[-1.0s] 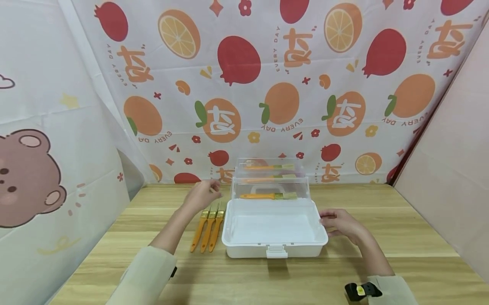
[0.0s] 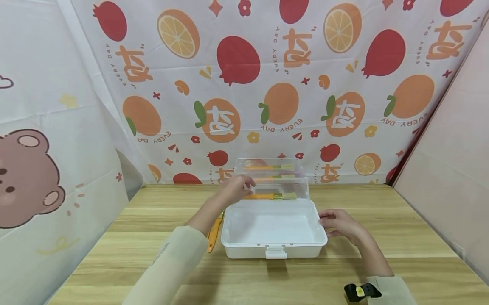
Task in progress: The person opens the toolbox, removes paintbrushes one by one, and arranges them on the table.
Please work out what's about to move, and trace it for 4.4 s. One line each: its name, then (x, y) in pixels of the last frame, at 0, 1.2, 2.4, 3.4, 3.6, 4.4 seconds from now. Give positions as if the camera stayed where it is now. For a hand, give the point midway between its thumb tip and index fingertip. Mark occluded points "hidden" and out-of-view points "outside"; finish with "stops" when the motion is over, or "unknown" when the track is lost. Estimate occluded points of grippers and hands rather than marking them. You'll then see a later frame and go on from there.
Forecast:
orange-handled paintbrush: (269, 197) (269, 196) (263, 191) (243, 194) (237, 194) (212, 199)
left hand: (240, 192) (247, 198) (239, 192) (218, 200) (213, 201) (190, 209)

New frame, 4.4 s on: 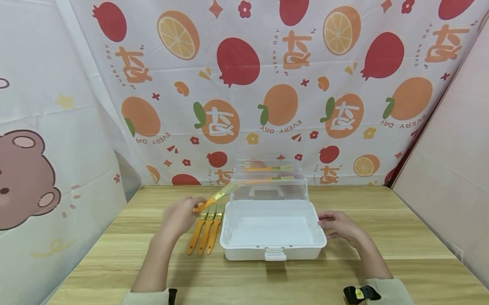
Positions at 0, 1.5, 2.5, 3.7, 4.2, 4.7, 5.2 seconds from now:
orange-handled paintbrush: (212, 200) (189, 209) (187, 218) (190, 227) stops
left hand: (189, 210) (172, 218) (172, 222) (175, 230) stops

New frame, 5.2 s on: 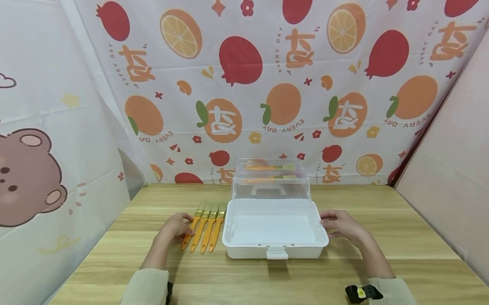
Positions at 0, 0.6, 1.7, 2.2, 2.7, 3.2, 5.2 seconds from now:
left hand: (179, 229) (178, 221) (236, 169) (252, 174) (254, 177) (253, 178) (244, 177)

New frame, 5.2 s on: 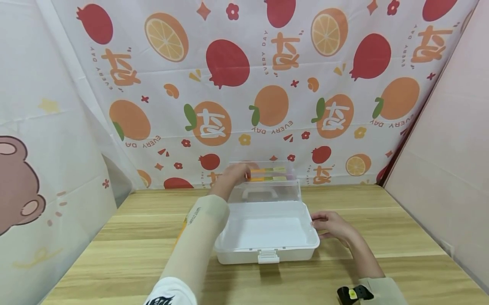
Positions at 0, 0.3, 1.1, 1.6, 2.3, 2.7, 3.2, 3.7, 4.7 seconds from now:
orange-handled paintbrush: (260, 179) (260, 177) (261, 178) (260, 177) (259, 173) (253, 173) (246, 176) (233, 180) (195, 202)
left hand: (234, 181) (236, 178) (238, 180) (238, 179) (238, 174) (227, 176) (220, 180) (209, 187) (169, 215)

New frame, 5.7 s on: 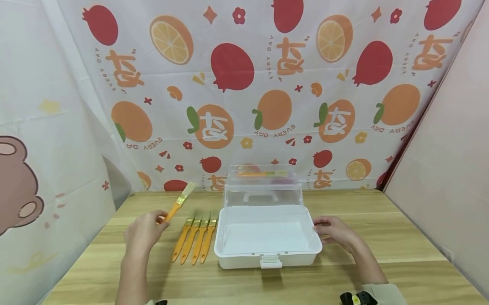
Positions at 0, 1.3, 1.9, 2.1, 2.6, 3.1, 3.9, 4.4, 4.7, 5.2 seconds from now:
orange-handled paintbrush: (175, 208) (169, 222) (169, 223) (170, 224) (172, 227) (174, 232) (175, 235) stops
left hand: (153, 222) (150, 233) (152, 232) (154, 232) (155, 236) (156, 239) (160, 241) (160, 240) (160, 240) (166, 218)

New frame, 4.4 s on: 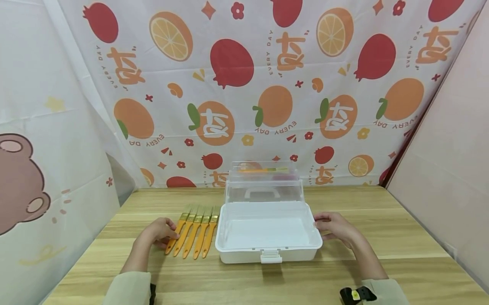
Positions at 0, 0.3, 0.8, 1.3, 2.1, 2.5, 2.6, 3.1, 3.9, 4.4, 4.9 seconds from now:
left hand: (162, 235) (162, 235) (167, 213) (201, 173) (245, 167) (246, 169) (247, 169) (244, 172) stops

